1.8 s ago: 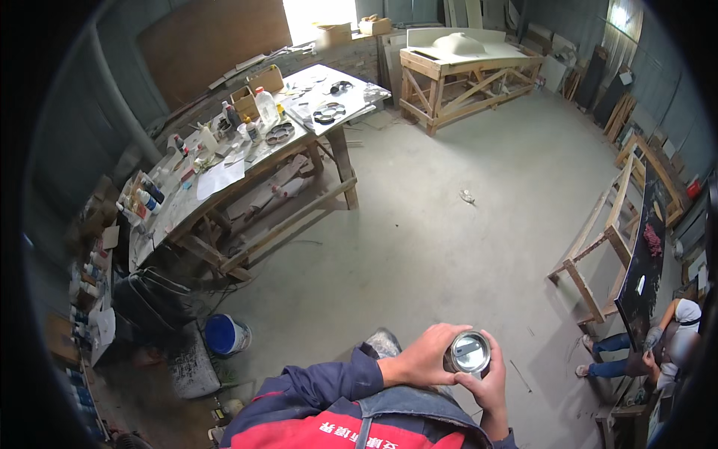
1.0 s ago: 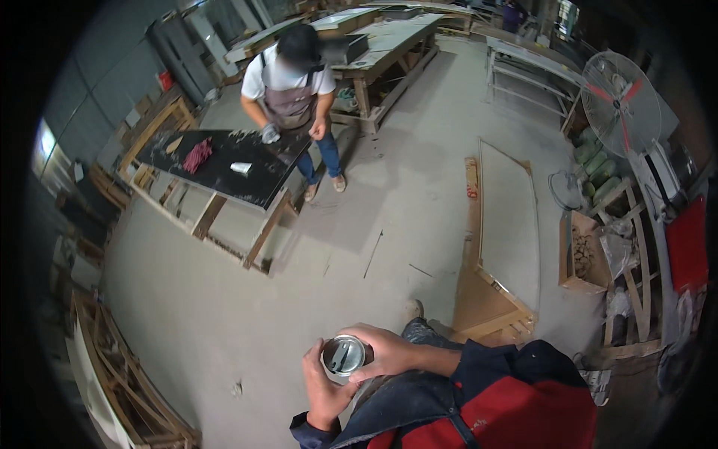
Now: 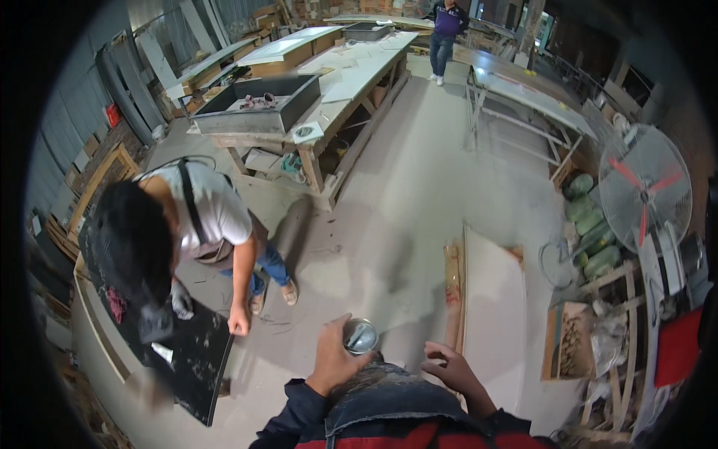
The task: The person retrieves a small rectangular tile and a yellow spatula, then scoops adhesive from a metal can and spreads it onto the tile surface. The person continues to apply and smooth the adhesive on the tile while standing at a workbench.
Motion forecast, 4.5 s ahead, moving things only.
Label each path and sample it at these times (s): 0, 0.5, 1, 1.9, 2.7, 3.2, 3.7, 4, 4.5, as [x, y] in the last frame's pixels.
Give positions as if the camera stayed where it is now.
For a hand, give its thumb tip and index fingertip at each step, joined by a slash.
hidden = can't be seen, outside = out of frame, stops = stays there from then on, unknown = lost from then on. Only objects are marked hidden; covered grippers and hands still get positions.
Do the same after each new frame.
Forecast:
small metal can: [359, 337] [348, 169] [333, 117] [327, 108] stops
left hand: [372, 353]/[350, 317] [356, 183]/[336, 162] [337, 124]/[318, 116] [335, 121]/[315, 115] [287, 248]/[273, 272] [364, 152]/[354, 161] [381, 132]/[375, 140] [393, 116]/[389, 121] [408, 97]/[407, 103]
right hand: [422, 367]/[427, 345] [434, 247]/[436, 244] [454, 153]/[456, 154] [437, 119]/[437, 121] [412, 108]/[407, 110] [399, 101]/[397, 104] [412, 90]/[411, 94] [429, 79]/[428, 84] [430, 65]/[428, 69]

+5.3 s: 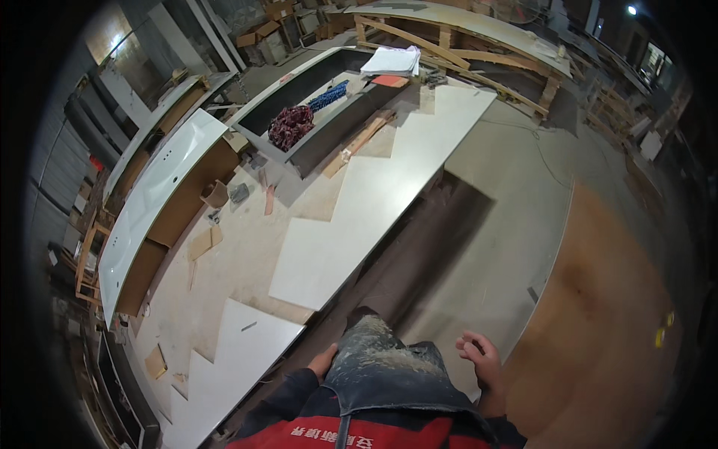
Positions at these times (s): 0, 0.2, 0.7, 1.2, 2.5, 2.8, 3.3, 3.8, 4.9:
left hand: [338, 345]/[344, 351] [396, 299]/[396, 299] [521, 173]/[525, 163] [564, 129]/[562, 127] [656, 164]/[657, 167] [672, 188]/[674, 190] [692, 222]/[692, 225] [704, 252]/[704, 254] unknown
right hand: [466, 345]/[464, 335] [478, 308]/[475, 302] [503, 197]/[498, 192] [550, 135]/[546, 131] [645, 160]/[644, 160] [663, 184]/[662, 184] [684, 220]/[683, 219] [695, 252]/[695, 251] unknown

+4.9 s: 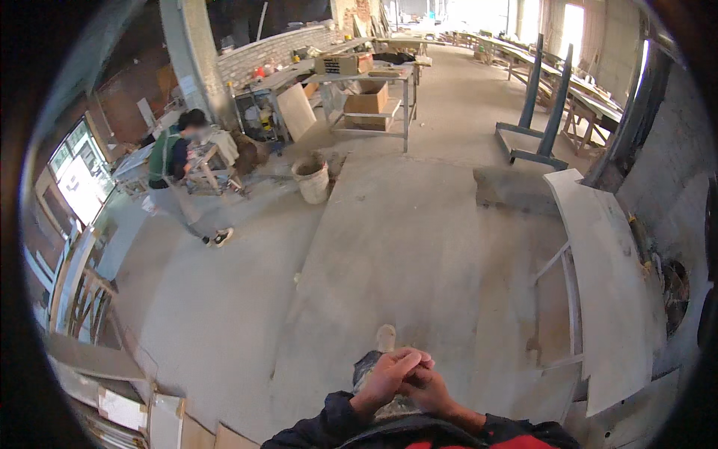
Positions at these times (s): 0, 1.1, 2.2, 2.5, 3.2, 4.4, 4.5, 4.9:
left hand: [415, 355]/[426, 360] [469, 98]/[474, 104] [479, 55]/[482, 58] [482, 53]/[485, 56] [482, 45]/[484, 48] [485, 41]/[486, 44] stops
right hand: [397, 383]/[397, 376] [459, 108]/[458, 107] [473, 58]/[473, 59] [476, 56]/[477, 57] [479, 46]/[479, 47] [482, 42]/[482, 43] stops

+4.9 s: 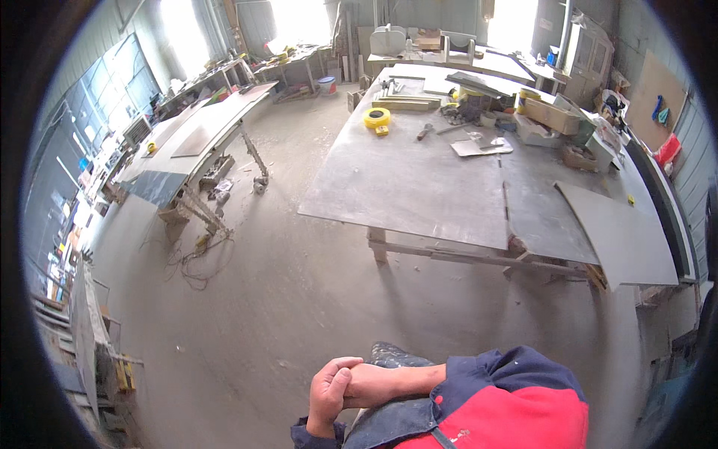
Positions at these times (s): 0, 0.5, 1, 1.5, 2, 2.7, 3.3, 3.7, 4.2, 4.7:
left hand: [345, 371]/[359, 362] [223, 233]/[235, 232] [235, 155]/[241, 156] [268, 111]/[272, 112] [282, 85]/[284, 87] [277, 69]/[276, 71] [259, 70]/[259, 72] [246, 75]/[245, 78] [237, 77]/[237, 79] [240, 66]/[241, 67]
right hand: [340, 405]/[336, 402] [221, 261]/[223, 264] [249, 159]/[251, 161] [297, 92]/[297, 92] [307, 68]/[307, 69] [298, 57]/[297, 59] [269, 62]/[269, 65] [251, 68]/[250, 71] [246, 67]/[246, 69] [256, 55]/[258, 55]

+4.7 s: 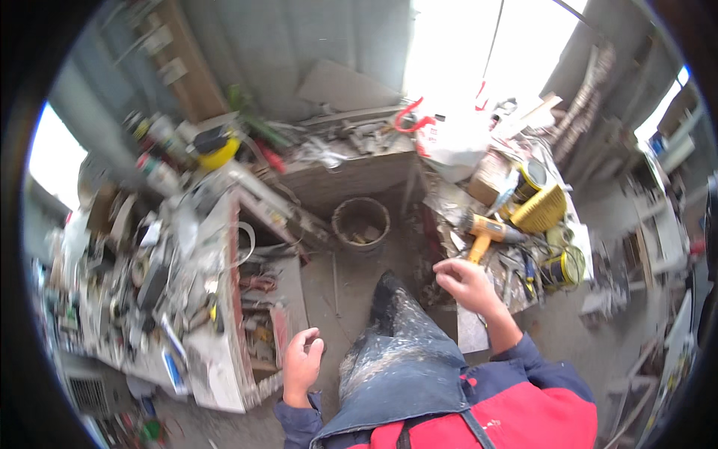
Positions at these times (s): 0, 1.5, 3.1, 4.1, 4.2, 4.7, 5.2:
white bag with red handles: [451, 137] [449, 180] [453, 176] [453, 186] [452, 187] [447, 185] [451, 158]
blue face masks: hidden [462, 166] [462, 166] [460, 164] [457, 163] [439, 164] [451, 135]
small green bottle: hidden [439, 161] [439, 161] [439, 161] [439, 161] [432, 167] [442, 143]
left hand: [320, 342]/[316, 330] [357, 191]/[351, 189] [370, 205]/[361, 205] [369, 206]/[362, 203] [370, 206]/[363, 203] [435, 135]/[403, 139] [436, 142]/[437, 150]
right hand: [439, 279]/[438, 269] [444, 161]/[449, 164] [466, 150]/[458, 143] [450, 177]/[452, 168] [449, 180]/[451, 169] [445, 176]/[443, 166] [457, 147]/[457, 140]

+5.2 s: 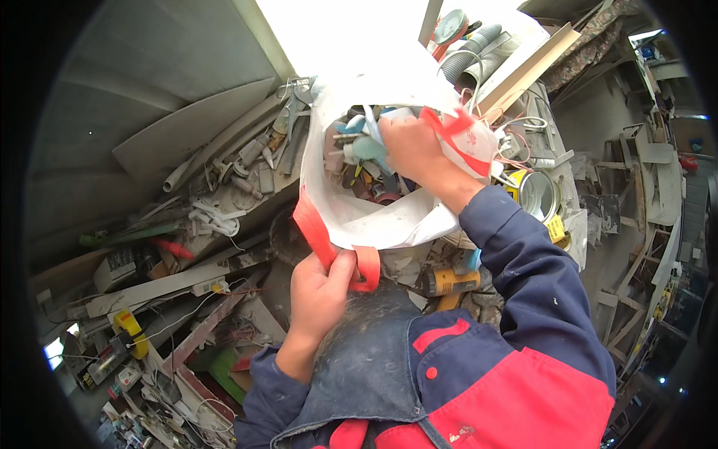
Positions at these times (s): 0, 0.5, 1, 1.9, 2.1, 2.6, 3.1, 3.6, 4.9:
white bag with red handles: [387, 174] [386, 171] [398, 177] [382, 162] [399, 174] [402, 164] stops
yellow plastic spatula: hidden [369, 172] [384, 171] [410, 171] [394, 189] [315, 341] hidden hidden [331, 317]
blue face masks: [379, 128] [376, 123] [388, 134] [385, 169] stops
small green bottle: [366, 149] [365, 139] [375, 192] [375, 192] [375, 192] [375, 192] [375, 192] hidden hidden
left hand: [345, 255]/[352, 265] [301, 339]/[314, 343] [326, 344]/[329, 338] [326, 347]/[321, 330] [302, 339]/[298, 317] [263, 386]/[247, 341] [279, 385]/[277, 366] [287, 376]/[281, 360] [299, 392]/[287, 353]
right hand: [394, 148]/[391, 136] [392, 139]/[381, 119] [414, 157]/[404, 156] [429, 165]/[433, 169] [423, 193]/[417, 203] [339, 360]/[337, 349] [369, 154]/[363, 152] [352, 167]/[356, 156] [334, 304]/[334, 303]

